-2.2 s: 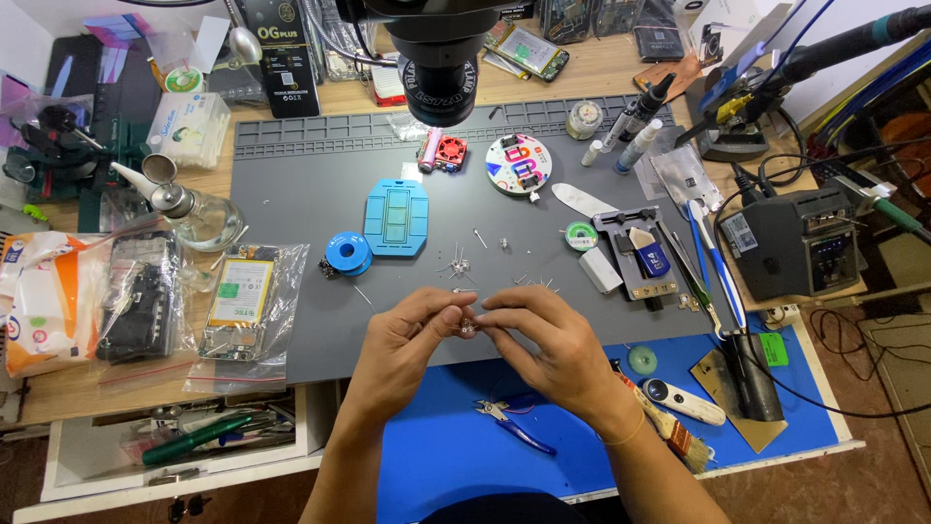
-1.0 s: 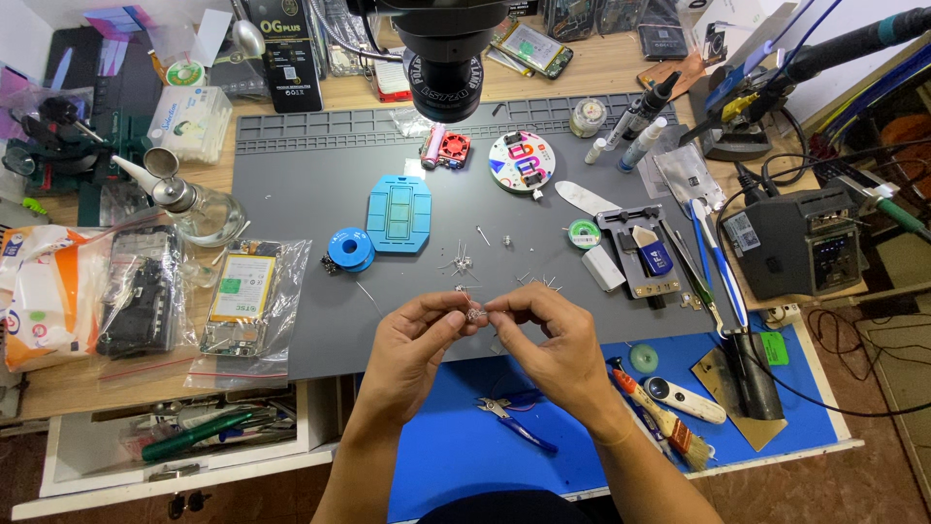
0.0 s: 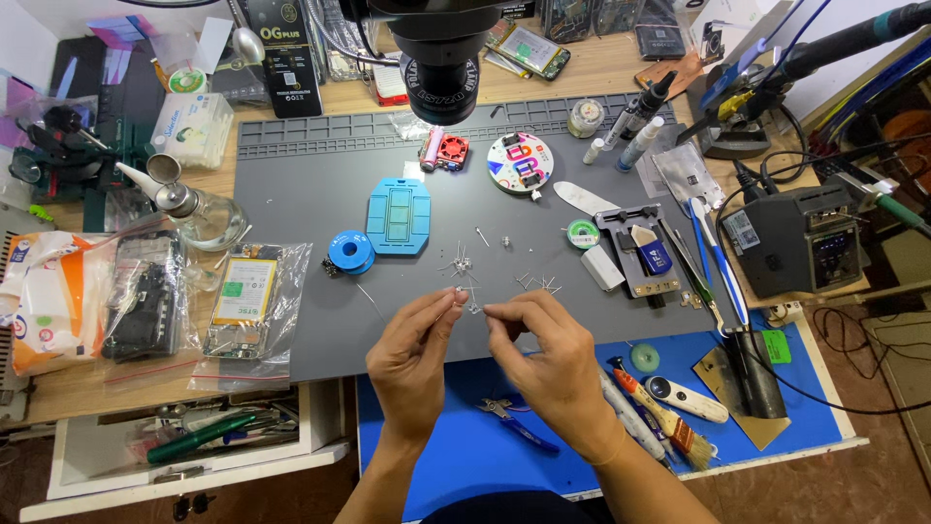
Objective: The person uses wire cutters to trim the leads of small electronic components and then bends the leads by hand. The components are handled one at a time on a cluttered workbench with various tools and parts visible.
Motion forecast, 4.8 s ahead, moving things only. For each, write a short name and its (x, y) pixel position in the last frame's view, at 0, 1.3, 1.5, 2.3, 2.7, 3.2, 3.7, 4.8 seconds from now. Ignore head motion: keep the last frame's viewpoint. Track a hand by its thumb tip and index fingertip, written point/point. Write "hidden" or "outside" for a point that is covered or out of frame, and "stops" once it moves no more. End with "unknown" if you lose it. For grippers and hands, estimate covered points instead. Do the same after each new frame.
small clear LED with wire leads: (461, 297) (476, 312) (485, 316) (485, 319) (487, 321) (482, 317) (482, 338) (450, 353)
small clear LED with wire leads: (474, 309) (503, 314) (496, 318) (490, 321) (491, 322) (488, 320) (487, 337) (457, 356)
left hand: (457, 315)/(456, 297) (469, 320)/(468, 304) (477, 320)/(481, 306) (479, 328)/(481, 312) (487, 332)/(487, 319) (481, 330)/(479, 317) (479, 349)/(480, 336) (448, 365)/(439, 362)
right hand: (491, 317)/(485, 313) (515, 314)/(508, 306) (510, 314)/(506, 312) (494, 323)/(494, 322) (495, 330)/(495, 326) (495, 328)/(496, 320) (500, 340)/(493, 333) (489, 378)/(491, 354)

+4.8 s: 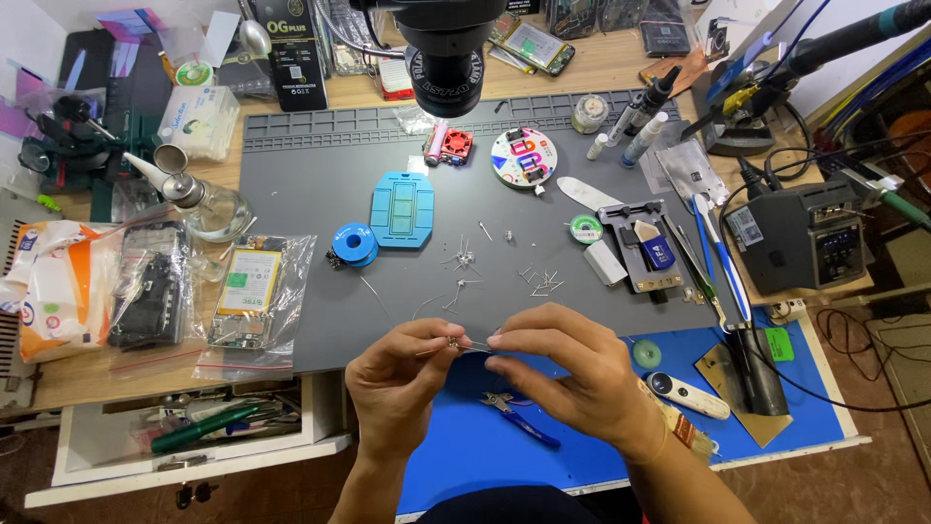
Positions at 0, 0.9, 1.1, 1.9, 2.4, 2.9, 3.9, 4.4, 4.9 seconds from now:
small clear LED with wire leads: (452, 342) (469, 374) (459, 364) (476, 376) (474, 373) (478, 369) (481, 364) (483, 357) (484, 350)
small clear LED with wire leads: (460, 344) (476, 368) (466, 364) (480, 378) (479, 375) (482, 370) (485, 365) (486, 359) (487, 351)
left hand: (451, 354)/(441, 350) (455, 384)/(448, 378) (448, 369)/(438, 368) (468, 385)/(461, 382) (468, 385)/(464, 379) (477, 385)/(476, 361) (477, 367)/(484, 355) (474, 357)/(492, 346) (479, 358)/(482, 342)
right hand: (491, 365)/(494, 342) (485, 353)/(484, 354) (493, 365)/(484, 352) (492, 384)/(493, 369) (495, 382)/(490, 367) (510, 385)/(494, 363) (490, 365)/(495, 360) (504, 363)/(491, 353) (499, 359)/(494, 351)

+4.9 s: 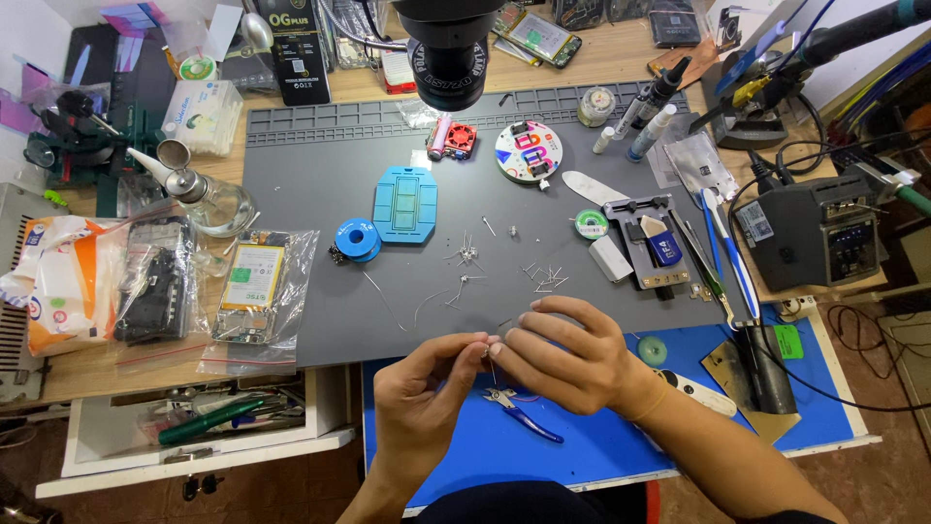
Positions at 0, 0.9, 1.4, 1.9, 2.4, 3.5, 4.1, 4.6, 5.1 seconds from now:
small clear LED with wire leads: (486, 346) (484, 345) (468, 337) (462, 332) (461, 335) (470, 338) stops
small clear LED with wire leads: (489, 348) (487, 345) (472, 337) (466, 332) (466, 335) (475, 340) (476, 343) (475, 339) (476, 335)
left hand: (481, 355)/(484, 339) (484, 362)/(483, 330) (469, 347)/(471, 326) (466, 348)/(460, 323) (463, 347)/(457, 327) (467, 349)/(459, 332) (467, 352)/(470, 334) stops
right hand: (500, 357)/(495, 348) (512, 358)/(498, 347) (506, 348)/(497, 330) (478, 345)/(474, 332) (477, 347)/(475, 334) (484, 340)/(485, 334) (487, 350)/(485, 337) (483, 344)/(484, 339) (481, 342)/(489, 337)

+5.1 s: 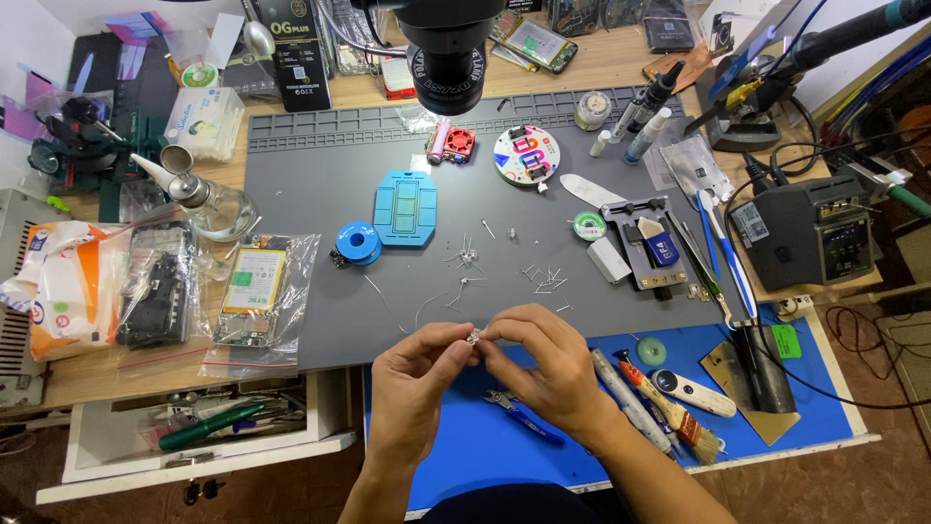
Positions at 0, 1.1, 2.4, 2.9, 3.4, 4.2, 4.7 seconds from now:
small clear LED with wire leads: (471, 338) (466, 352) (461, 345) (459, 344) (459, 353) (454, 344) (470, 347)
small clear LED with wire leads: (477, 335) (470, 349) (465, 345) (499, 335) (488, 333) (494, 322) (497, 317)
left hand: (467, 348)/(470, 330) (457, 352)/(470, 336) (451, 348)/(458, 349) (461, 350)/(454, 343) (457, 362)/(451, 371) (454, 354)/(449, 348) (468, 360)/(462, 352)
right hand: (482, 342)/(489, 337) (479, 349)/(479, 346) (473, 347)/(476, 335) (499, 347)/(528, 325) (481, 354)/(482, 346) (496, 341)/(490, 331) (505, 326)/(510, 315)

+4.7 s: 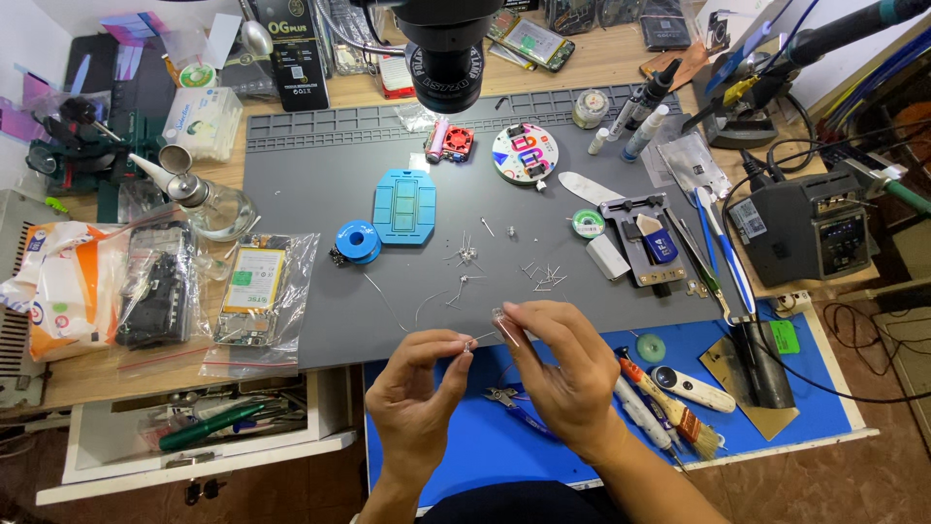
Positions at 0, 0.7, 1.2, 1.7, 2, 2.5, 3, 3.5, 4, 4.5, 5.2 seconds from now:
small clear LED with wire leads: (470, 344) (469, 339) (475, 350) (479, 361) (479, 365) (481, 350) (483, 359) hidden hidden hidden (489, 348)
small clear LED with wire leads: (498, 313) (479, 341) (480, 351) (483, 362) (485, 366) (487, 350) (487, 359) hidden hidden hidden (493, 348)
left hand: (469, 356)/(462, 348) (462, 350)/(458, 342) (473, 361)/(469, 355) (484, 377)/(472, 371) (484, 377)/(475, 365) (480, 363)/(476, 349) (478, 372)/(474, 363) (482, 376)/(480, 367) (483, 378)/(484, 370) (481, 378)/(484, 370) (490, 365)/(485, 351)
right hand: (505, 322)/(510, 311) (484, 348)/(495, 340) (484, 355)/(490, 346) (492, 358)/(493, 358) (495, 360)/(495, 359) (490, 357)/(494, 353) (505, 367)/(490, 351) (504, 378)/(493, 360) (503, 382)/(499, 365) (496, 362)/(508, 364) (504, 349)/(512, 361)

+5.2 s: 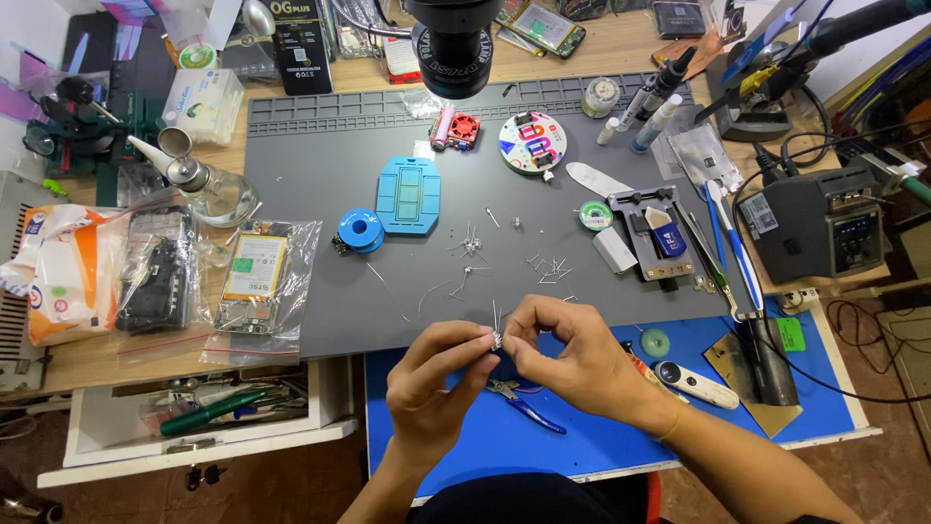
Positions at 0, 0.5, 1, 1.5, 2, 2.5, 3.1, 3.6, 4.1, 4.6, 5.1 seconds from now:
small clear LED with wire leads: (493, 341) hidden hidden hidden (477, 337) (488, 348) (489, 351) (488, 365) (494, 370) hidden hidden
small clear LED with wire leads: (498, 341) hidden hidden hidden (491, 334) (495, 345) (495, 354) (495, 366) (501, 371) hidden hidden
left hand: (494, 357)/(489, 343) (487, 360)/(499, 343) (489, 358)/(496, 341) (491, 368)/(498, 352) (470, 350)/(473, 331) (486, 360)/(485, 340) (488, 367)/(483, 347) (487, 374)/(479, 361) (491, 385)/(485, 367) (493, 381)/(486, 374) (498, 384)/(492, 385)
right hand: (508, 342)/(517, 354) (509, 348)/(516, 355) (502, 343)/(515, 356) (508, 353)/(524, 363) (500, 344)/(511, 305) (502, 354)/(520, 307) (501, 355)/(500, 346) (502, 368)/(501, 351) (506, 375)/(508, 361) stops

